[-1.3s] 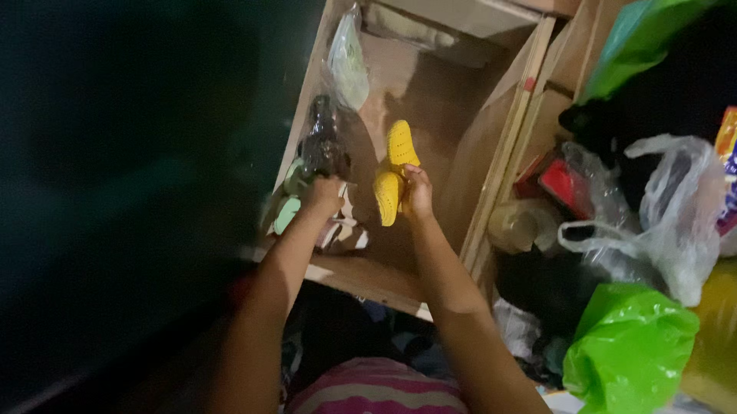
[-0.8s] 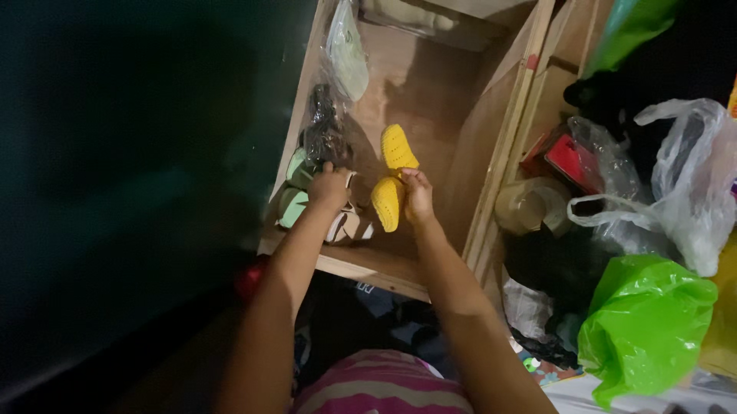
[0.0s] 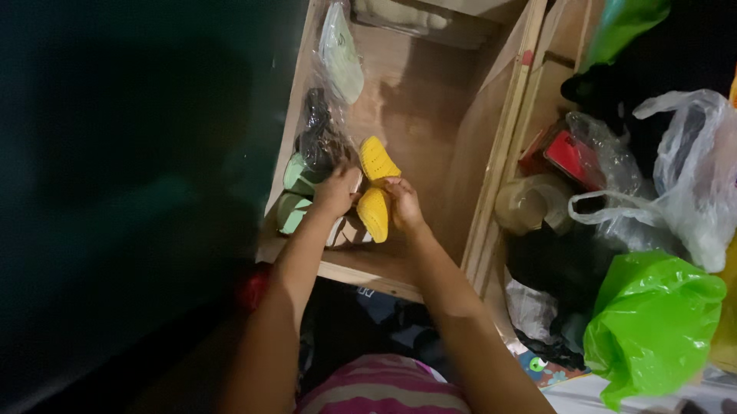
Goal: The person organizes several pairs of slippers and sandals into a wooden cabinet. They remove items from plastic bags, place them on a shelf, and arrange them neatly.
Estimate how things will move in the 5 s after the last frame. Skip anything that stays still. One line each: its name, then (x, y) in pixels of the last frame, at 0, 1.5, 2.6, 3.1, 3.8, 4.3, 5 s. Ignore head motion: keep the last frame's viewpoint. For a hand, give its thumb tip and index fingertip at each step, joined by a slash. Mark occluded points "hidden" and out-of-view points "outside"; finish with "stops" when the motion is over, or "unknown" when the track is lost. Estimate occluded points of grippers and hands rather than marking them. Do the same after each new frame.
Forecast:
yellow clog slipper: (378, 162) (387, 191) (390, 172) (387, 176) (381, 177) (381, 178) (386, 172)
yellow clog slipper: (374, 214) (392, 240) (384, 227) (370, 231) stops
left hand: (357, 194)/(356, 164) (350, 191)/(350, 186) (368, 197)/(368, 168) (364, 202)/(373, 169) (364, 203)/(363, 178) (333, 159)/(320, 138) (327, 148)/(322, 126)
right hand: (389, 185)/(386, 180) (392, 206)/(389, 205) (400, 203)/(399, 201) (372, 221)/(374, 213) (374, 218)/(384, 196) (375, 220)/(386, 194) (370, 211)/(383, 187)

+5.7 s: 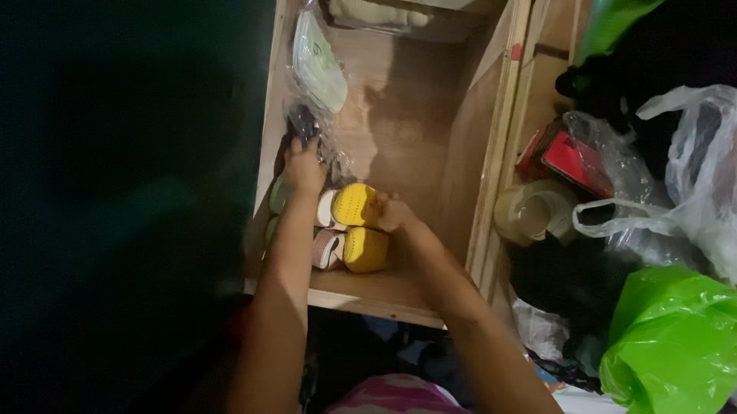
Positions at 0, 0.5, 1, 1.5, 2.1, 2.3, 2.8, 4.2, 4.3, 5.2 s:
yellow clog slipper: (355, 205) (364, 212) (372, 234) (381, 228) (401, 215) (401, 215) (401, 215) (351, 149) (349, 139) (332, 150)
yellow clog slipper: (366, 250) (366, 250) (366, 250) (365, 256) (351, 256) stops
beige and white sandal: (326, 208) (326, 208) (326, 208) (326, 208) (326, 208) (326, 208) (372, 150) (349, 138) (351, 135) (333, 160)
dark floral slippers in plastic bag: (305, 136) (304, 137) (341, 165) (391, 198) (392, 208) (392, 211) (400, 234) (386, 246) stops
left hand: (322, 166)/(315, 138) (314, 159)/(313, 145) (323, 189)/(319, 177) (376, 198)/(374, 188) (389, 225)/(392, 215) (386, 230)/(386, 219) (366, 172)/(372, 157) (359, 154)/(355, 141) (359, 153)/(357, 136) (340, 162)/(337, 143)
right hand: (368, 217)/(372, 201) (365, 218)/(365, 205) (383, 206)/(375, 192) (370, 256)/(368, 248) (383, 186)/(390, 172) (379, 197)/(408, 179) (389, 207)/(395, 197) (367, 157)/(371, 150) (363, 160)/(371, 150) (351, 205)/(354, 173)

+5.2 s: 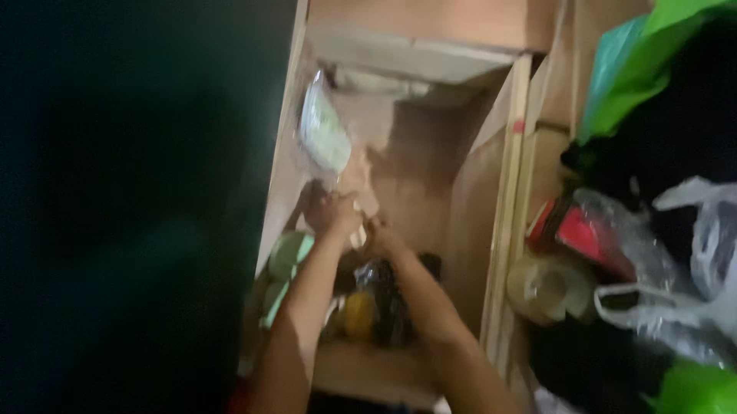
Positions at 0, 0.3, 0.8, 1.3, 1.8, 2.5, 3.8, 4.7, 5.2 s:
yellow clog slipper: (370, 236) (376, 344) outside outside outside outside outside outside outside
beige and white sandal: (357, 224) (356, 276) (354, 318) (354, 323) (340, 324) (342, 320) (348, 312) (353, 304) (351, 297)
left hand: (355, 213)/(353, 193) (345, 237)/(343, 216) (343, 267)/(347, 239) (353, 275)/(348, 248) (353, 269)/(359, 242) (355, 281)/(356, 248) (343, 275)/(362, 254) (340, 275)/(338, 243) (339, 271)/(336, 237)
right hand: (362, 255)/(366, 221) (373, 277)/(369, 246) (380, 285)/(368, 250) (371, 283)/(354, 253) (363, 282)/(353, 245) (372, 261)/(359, 237) (385, 243)/(388, 243) (358, 278)/(357, 240) (367, 273)/(363, 247)

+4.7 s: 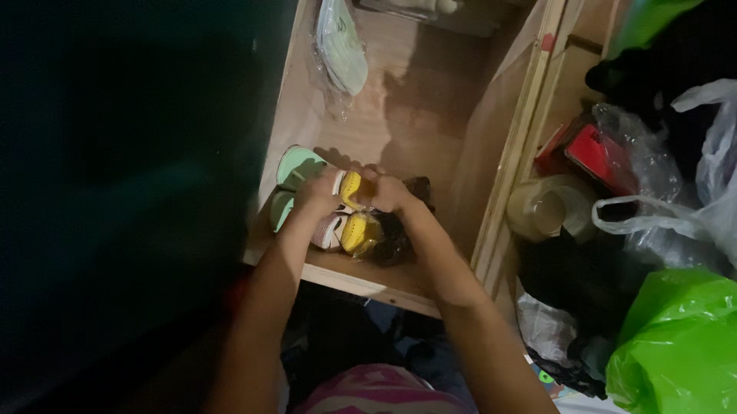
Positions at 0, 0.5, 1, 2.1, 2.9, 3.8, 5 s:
yellow clog slipper: (355, 190) (357, 192) (360, 189) (371, 186) (370, 189) (355, 189) (350, 193)
left hand: (336, 199)/(335, 169) (336, 198)/(333, 165) (342, 196)/(333, 163) (368, 187)/(364, 170) (358, 189)/(362, 170) (335, 179)/(339, 158) (330, 194)/(325, 171)
right hand: (353, 201)/(354, 165) (362, 199)/(359, 173) (360, 186)/(367, 167) (391, 177)/(394, 178) (383, 178)/(383, 172) (363, 214)/(364, 173) (357, 218)/(359, 173)

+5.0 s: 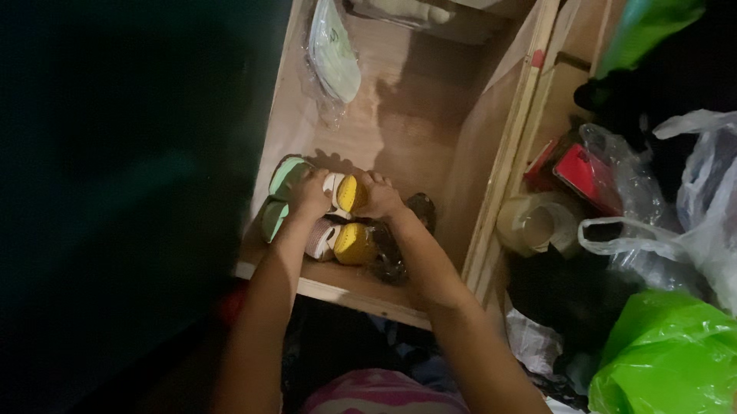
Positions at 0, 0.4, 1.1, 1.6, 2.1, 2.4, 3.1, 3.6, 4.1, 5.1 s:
yellow clog slipper: (350, 193) (367, 188) (356, 189) (327, 203) (326, 201) (334, 200) stops
yellow clog slipper: (354, 244) (354, 244) (354, 244) (354, 244) (354, 244) (354, 244) (358, 250) (366, 245) (347, 238) (331, 243)
beige and white sandal: (332, 191) (347, 185) (335, 141) (323, 115) (322, 126) (316, 139) (328, 156) stops
beige and white sandal: (322, 239) (322, 239) (322, 239) (322, 239) (322, 239) (322, 239) (335, 238) (336, 248) (360, 202) (365, 170)
left hand: (329, 194)/(325, 170) (341, 178)/(339, 154) (318, 134)/(317, 116) (314, 118)/(313, 100) (317, 122)/(318, 110) (316, 144)/(318, 126) (333, 239)/(328, 211) (334, 231)/(330, 210) (339, 201)/(337, 167) (356, 167)/(351, 147)
right hand: (357, 218)/(359, 173) (370, 213)/(371, 170) (363, 209)/(362, 166) (335, 226)/(328, 183) (330, 228)/(323, 180) (340, 218)/(333, 185) (348, 235)/(339, 218) (361, 241)/(359, 223) (344, 240)/(343, 226) (348, 190)/(371, 139)

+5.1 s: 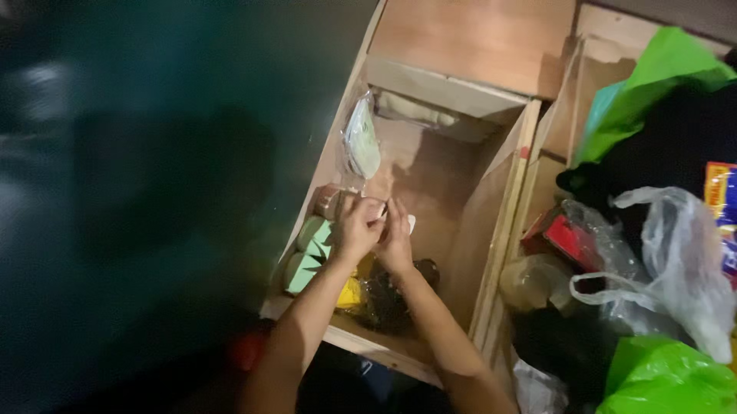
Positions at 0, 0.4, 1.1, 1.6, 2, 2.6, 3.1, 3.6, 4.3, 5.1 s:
beige and white sandal: (332, 201) (353, 201) (366, 174) (359, 173) stops
beige and white sandal: (387, 219) (389, 219) (368, 209) (360, 206) (356, 206) (354, 204) (347, 211) (349, 207) (346, 209) (349, 198)
left hand: (378, 217)/(376, 201) (337, 202)/(331, 186) (350, 164)/(353, 159) (345, 157)/(345, 155) (345, 159)/(344, 158) (341, 166)/(340, 158) (345, 186)/(335, 169) (334, 200)/(328, 187) (330, 195)/(324, 187) (392, 267)/(389, 251)
right hand: (368, 238)/(390, 197) (378, 233)/(400, 200) (361, 229)/(372, 190) (330, 219)/(341, 187) (327, 212)/(342, 185) (333, 217)/(348, 188) (337, 228)/(352, 190) (357, 226)/(367, 199) (369, 239)/(376, 219) (411, 236)/(416, 219)

